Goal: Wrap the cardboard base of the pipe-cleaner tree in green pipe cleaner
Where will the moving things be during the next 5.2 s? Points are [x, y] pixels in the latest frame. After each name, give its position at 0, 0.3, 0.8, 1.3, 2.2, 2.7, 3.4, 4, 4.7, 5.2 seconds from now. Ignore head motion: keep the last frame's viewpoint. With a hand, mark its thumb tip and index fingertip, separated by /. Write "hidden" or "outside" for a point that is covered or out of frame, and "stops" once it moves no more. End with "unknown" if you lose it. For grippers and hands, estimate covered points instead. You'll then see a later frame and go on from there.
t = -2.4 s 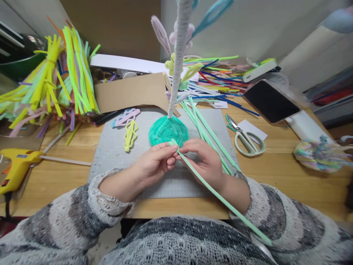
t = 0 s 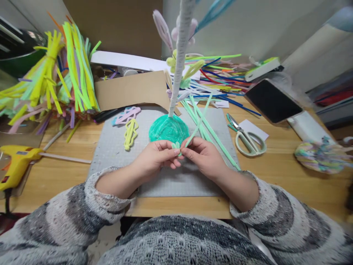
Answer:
mint green pipe cleaner: [188, 144] [187, 143] [186, 142] [192, 141] [193, 141] [191, 142] [190, 143] [187, 144] [178, 155] [177, 158]
left hand: [183, 151]/[177, 153] [183, 153]/[174, 154] [182, 159]/[175, 158] [179, 149]/[178, 149] [179, 151]/[174, 144] [180, 152]/[177, 148] [180, 152]/[179, 159] [185, 160]/[180, 163] [183, 159]/[178, 163] [182, 163]/[179, 166]
right hand: [180, 150]/[182, 149] [181, 148]/[185, 150] [176, 154]/[180, 154] [186, 142]/[188, 143] [187, 142]/[187, 145] [186, 143]/[187, 146] [182, 146]/[184, 148] [180, 151]/[182, 152] [186, 152]/[180, 155] [184, 157]/[180, 158]

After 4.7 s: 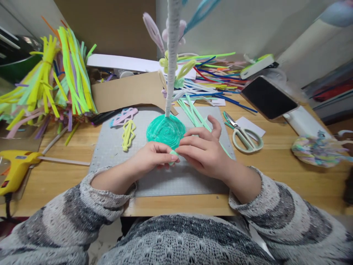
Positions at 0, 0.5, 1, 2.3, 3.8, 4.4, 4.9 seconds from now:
left hand: [179, 158]/[176, 162] [179, 162]/[176, 165] [179, 161]/[174, 166] [180, 158]/[172, 163] [179, 149]/[173, 150] [175, 147]/[176, 149] [175, 146]/[173, 145]
right hand: [182, 151]/[176, 154] [181, 156]/[177, 157] [180, 155]/[179, 156] [180, 153]/[178, 154] [173, 153]/[177, 154] [173, 150]/[177, 157] [175, 150]/[180, 158]

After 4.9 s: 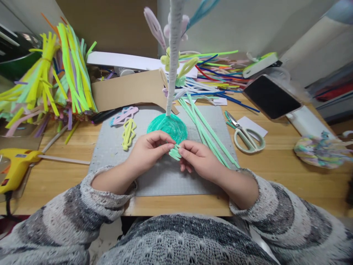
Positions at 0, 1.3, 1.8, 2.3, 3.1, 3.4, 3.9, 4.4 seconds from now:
mint green pipe cleaner: [175, 152] [175, 147] [179, 150] [188, 158] [188, 159] [188, 159] [188, 160] [190, 156]
left hand: [175, 146]/[174, 144] [175, 142]/[174, 139] [175, 142]/[169, 146] [179, 148]/[175, 151] [179, 148]/[174, 154] [179, 148]/[171, 157] [179, 149]/[171, 158] [180, 151]/[171, 159]
right hand: [176, 150]/[181, 158] [176, 148]/[181, 157] [176, 152]/[178, 143] [180, 154]/[177, 153] [179, 156]/[176, 155] [178, 156]/[176, 156] [178, 155]/[179, 156] [177, 156]/[178, 159]

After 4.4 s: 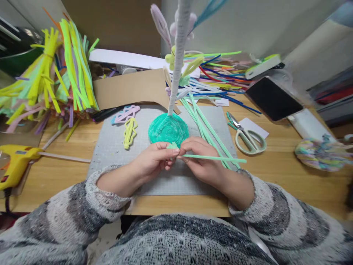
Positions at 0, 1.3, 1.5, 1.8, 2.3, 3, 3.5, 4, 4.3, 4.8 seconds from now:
mint green pipe cleaner: [192, 156] [178, 149] [177, 149] [177, 150] [178, 150] [182, 139] [181, 141] [178, 145] [176, 149] [176, 152]
left hand: [183, 151]/[173, 158] [183, 156]/[179, 157] [183, 156]/[178, 157] [183, 159]/[175, 161] [185, 162]/[179, 158] [178, 150]/[176, 148] [176, 151]/[177, 153] [179, 149]/[174, 142] [180, 155]/[173, 158] [183, 160]/[172, 166]
right hand: [180, 155]/[180, 159] [179, 152]/[183, 153] [179, 151]/[183, 152] [178, 150]/[181, 151] [178, 149]/[186, 151] [184, 140]/[186, 143] [185, 141]/[186, 145] [178, 147]/[182, 150] [177, 151]/[181, 152] [191, 142]/[190, 136]

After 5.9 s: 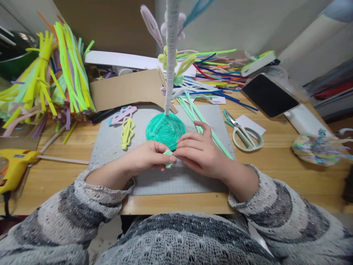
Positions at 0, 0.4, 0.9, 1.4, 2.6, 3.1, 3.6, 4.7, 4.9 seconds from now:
mint green pipe cleaner: [170, 157] [170, 156] [171, 156] [171, 154] [168, 147] [167, 145] [170, 140] [172, 151] [172, 155]
left hand: [178, 160]/[170, 165] [180, 159]/[171, 164] [180, 160]/[172, 165] [180, 156]/[171, 161] [176, 150]/[171, 155] [174, 147]/[169, 151] [172, 143]/[169, 144] [170, 137]/[170, 142] [175, 146]/[171, 145]
right hand: [179, 155]/[176, 157] [180, 155]/[177, 155] [179, 155]/[179, 160] [179, 153]/[176, 156] [181, 150]/[174, 149] [184, 149]/[173, 144] [181, 149]/[174, 142] [176, 148]/[178, 157] [176, 152]/[177, 159]

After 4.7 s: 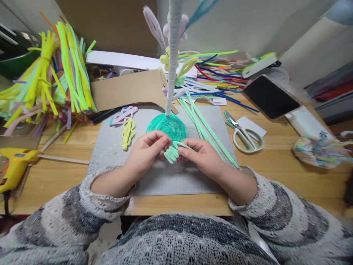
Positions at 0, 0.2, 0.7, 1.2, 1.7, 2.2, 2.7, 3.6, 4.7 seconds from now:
mint green pipe cleaner: [173, 152] [172, 156] [172, 163] [171, 162] [172, 161] [171, 147] [171, 146] [173, 153] [173, 154]
left hand: [171, 138]/[170, 143] [176, 147]/[171, 146] [175, 155]/[174, 155] [172, 154]/[173, 155] [173, 151]/[173, 152] [176, 145]/[171, 145] [176, 145]/[172, 145] [177, 145]/[175, 150] [177, 148]/[172, 150]
right hand: [177, 149]/[179, 157] [176, 153]/[178, 160] [175, 160]/[179, 167] [176, 159]/[179, 161] [176, 157]/[178, 159] [175, 148]/[177, 152] [175, 149]/[178, 154] [179, 155]/[177, 154] [179, 155]/[177, 156]

